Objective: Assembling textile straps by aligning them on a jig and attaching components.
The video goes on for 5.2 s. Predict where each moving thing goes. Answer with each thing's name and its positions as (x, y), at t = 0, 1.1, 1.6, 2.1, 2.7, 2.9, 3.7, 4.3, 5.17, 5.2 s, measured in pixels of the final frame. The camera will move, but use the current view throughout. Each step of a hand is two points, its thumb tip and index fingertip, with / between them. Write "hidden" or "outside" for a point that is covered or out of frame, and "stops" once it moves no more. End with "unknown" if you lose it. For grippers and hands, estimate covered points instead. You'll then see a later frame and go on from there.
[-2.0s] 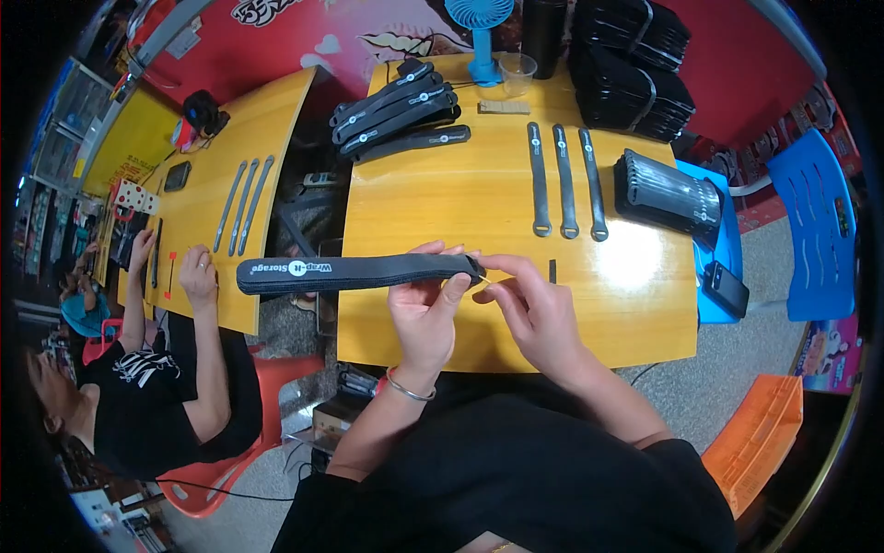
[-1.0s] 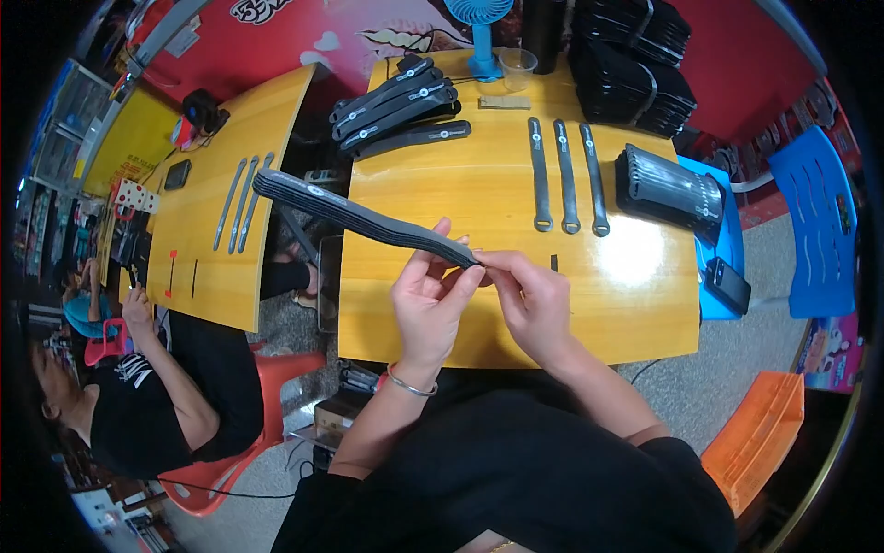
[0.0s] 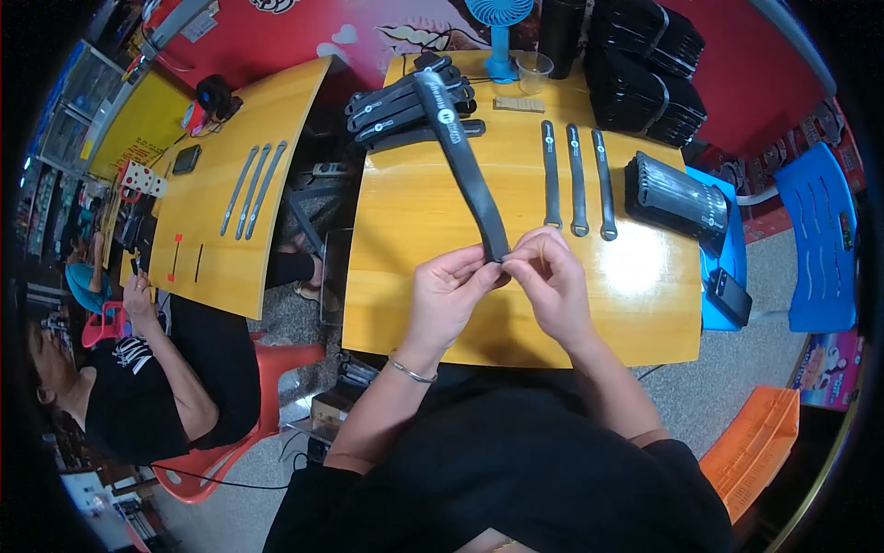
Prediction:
stack of black logo straps: (466, 169) (503, 275) (422, 328) (370, 274) (374, 267) (362, 264) (354, 281) (360, 302) (363, 259) (365, 264)
black logo strap: hidden (513, 282) (600, 130) (506, 176) (522, 165) stops
left hand: (497, 261)/(505, 244) (464, 332)/(473, 344) (392, 377)/(398, 391) (378, 318)/(416, 325) (436, 312)/(437, 282) (445, 300)/(437, 267) (460, 289)/(437, 256) (468, 288)/(440, 261) (460, 285)/(456, 254) (462, 288)/(461, 257)
right hand: (510, 261)/(514, 257) (544, 253)/(524, 252) (682, 83)/(666, 65) (520, 223)/(514, 212) (531, 208)/(530, 193) (531, 217)/(520, 197) (501, 308)/(481, 273) (493, 302)/(480, 268) stops

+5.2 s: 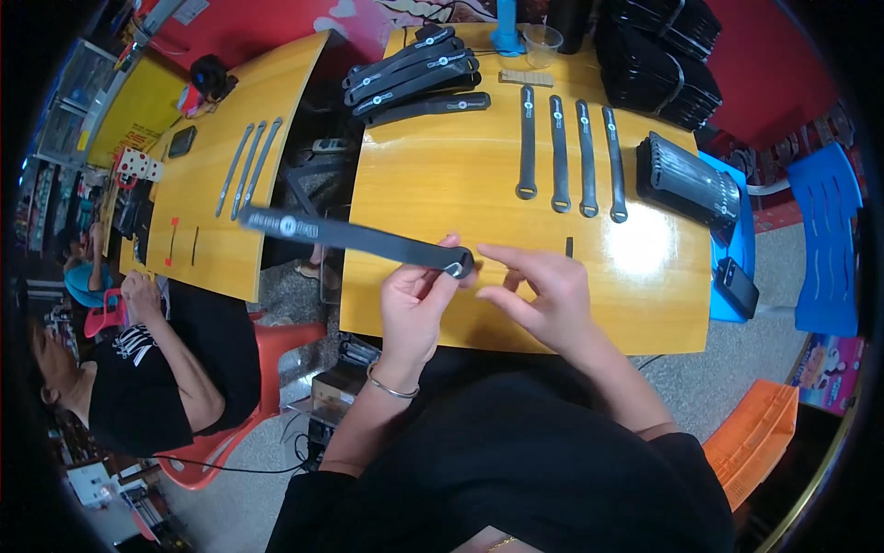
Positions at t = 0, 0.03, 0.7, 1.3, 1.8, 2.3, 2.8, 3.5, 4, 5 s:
stack of black logo straps: (359, 239) (362, 244) (502, 259) (499, 267) (360, 219) (479, 68) (455, 60) (350, 138) (349, 168) (358, 247)
black logo strap: hidden hidden (526, 280) (543, 262) (749, 116) (682, 66) (582, 81) (501, 136) (497, 127) (496, 129)
thin wooden toothpick: hidden hidden hidden hidden hidden hidden hidden (485, 188) (485, 177) (483, 270)
left hand: (462, 267)/(459, 234) (466, 270)/(464, 237) (488, 345)/(487, 318) (470, 331)/(481, 328) (392, 270)/(399, 277) (497, 102)/(507, 103) (470, 94)/(479, 91) (360, 161)/(393, 172) (370, 195)/(406, 180) (462, 253)/(439, 208)
right hand: (500, 279)/(489, 252) (498, 281)/(488, 252) (537, 243)/(536, 239) (604, 204)/(582, 205) unknown

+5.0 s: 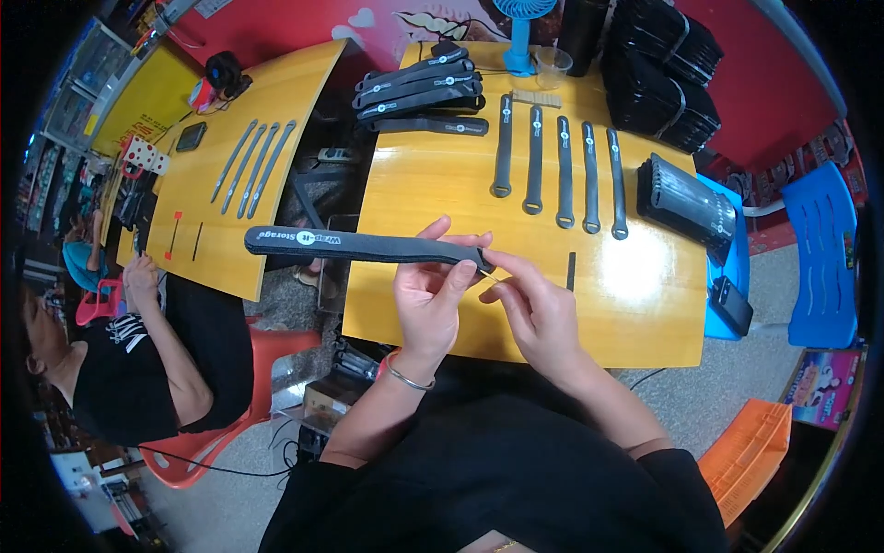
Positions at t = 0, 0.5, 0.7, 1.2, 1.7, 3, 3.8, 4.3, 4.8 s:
stack of black logo straps: (370, 247) (396, 325) (388, 311) (402, 191) (411, 200) (426, 220) (488, 284) (260, 294) (288, 297)
black logo strap: hidden hidden hidden hidden hidden hidden (521, 270) (422, 196) (401, 210)
left hand: (472, 259)/(451, 215) (480, 272)/(461, 238) (481, 270)/(459, 231) (484, 258)/(463, 213) (487, 273)/(488, 269) (491, 314)/(493, 327) (460, 340)/(469, 350) (280, 324)/(316, 316) (307, 312)/(329, 289)
right hand: (503, 285)/(496, 249) (502, 285)/(490, 254) (497, 280)/(487, 252) (505, 260)/(494, 245) (517, 267)/(505, 254) (488, 315)/(476, 287) (549, 243)/(538, 231) (445, 212)/(421, 198) (414, 248)/(401, 230)

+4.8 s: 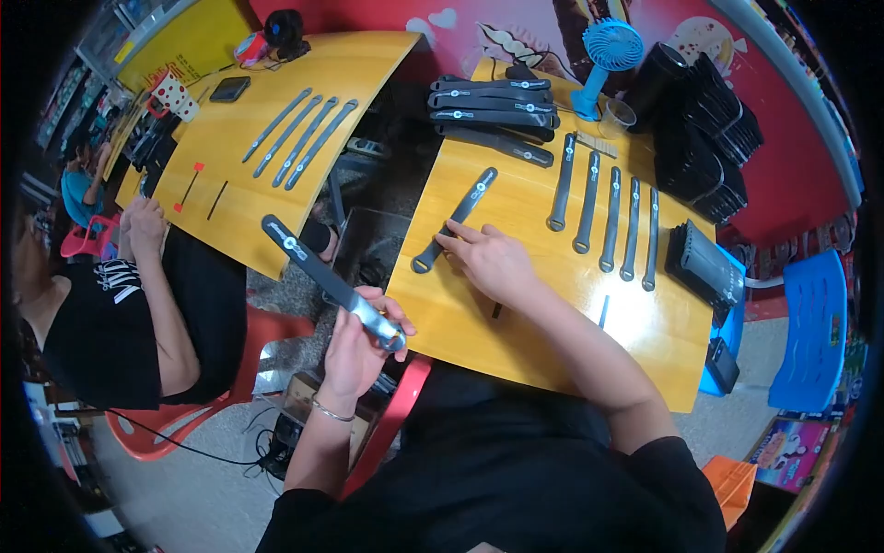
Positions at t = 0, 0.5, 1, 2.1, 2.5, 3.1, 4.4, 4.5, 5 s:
stack of black logo straps: (334, 283) (377, 261) (428, 269) (512, 197) (534, 222) (503, 226) (541, 258) (522, 282) (561, 292)
thin wooden toothpick: hidden hidden (544, 319) (569, 312) (577, 309) hidden hidden (588, 394) hidden
left hand: (354, 304)/(381, 284) (461, 290)/(449, 244) (526, 302)/(512, 252) (545, 290)/(540, 287) (545, 303)/(539, 301) (547, 329)/(536, 330) (550, 374)/(549, 357) (559, 357)/(564, 328) (548, 362)/(556, 350)
right hand: (462, 259)/(452, 238) (530, 302)/(516, 273) (549, 328)/(553, 287) (566, 294)/(567, 274) (566, 319)/(572, 300) (603, 280)/(599, 273) (600, 332)/(603, 336) (573, 358)/(574, 354) (605, 326)/(594, 315)

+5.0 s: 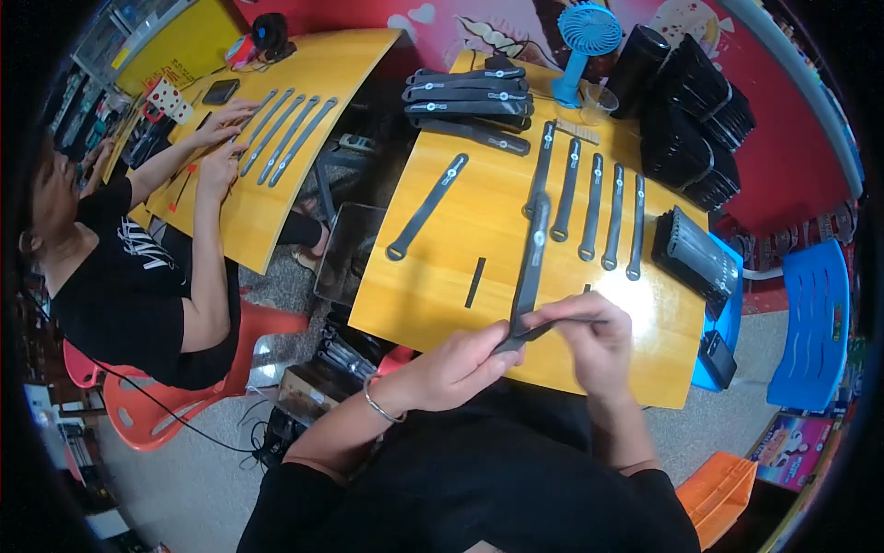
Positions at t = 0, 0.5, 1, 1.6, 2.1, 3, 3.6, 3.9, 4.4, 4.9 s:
stack of black logo straps: (528, 279) (334, 231) (408, 155) (391, 130) (372, 222) (429, 270) (417, 279) (416, 297) (413, 261) (446, 214)
black logo strap: (550, 325) (763, 222) (557, 194) (466, 219) (472, 208) stops
thin wooden toothpick: hidden hidden hidden hidden hidden (542, 315) (534, 313) (532, 306) (530, 296) hidden
left hand: (512, 352)/(524, 340) (402, 275)/(405, 290) (436, 184)/(453, 181) (423, 162)/(444, 174) (384, 218)/(415, 234) (522, 290)/(515, 247) (527, 297)/(512, 247) (530, 298)/(516, 250) (527, 279)/(496, 218) (535, 279)/(508, 248)
right hand: (571, 315)/(556, 303) (793, 246)/(799, 219) (571, 203)/(561, 173) (459, 253)/(463, 225) (474, 268)/(475, 241) (550, 321)/(546, 283) (544, 320)/(542, 284) (546, 318)/(545, 282) (531, 303)/(531, 277) (537, 293)/(533, 279)

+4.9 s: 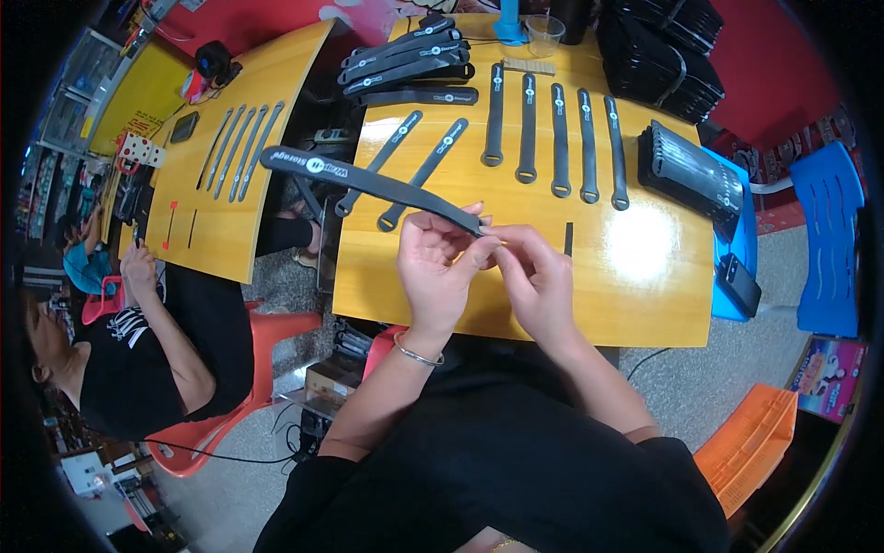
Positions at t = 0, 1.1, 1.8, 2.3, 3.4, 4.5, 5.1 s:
stack of black logo straps: (380, 187) (431, 148) (426, 160) (438, 197) (550, 321) (468, 225) (425, 233)
black logo strap: hidden hidden hidden (528, 263) (706, 274) (673, 267) (678, 270)
left hand: (490, 232)/(455, 205) (493, 229)/(485, 224) (485, 252)/(478, 258) (486, 299)/(479, 306) (521, 340)/(529, 351) (490, 257)/(515, 243) (484, 262)/(479, 222)
right hand: (499, 246)/(492, 231) (508, 234)/(500, 227) (512, 263)/(508, 242) (560, 239)/(554, 236) (762, 258)/(753, 248) (652, 282)/(658, 259) (548, 306)/(555, 251)

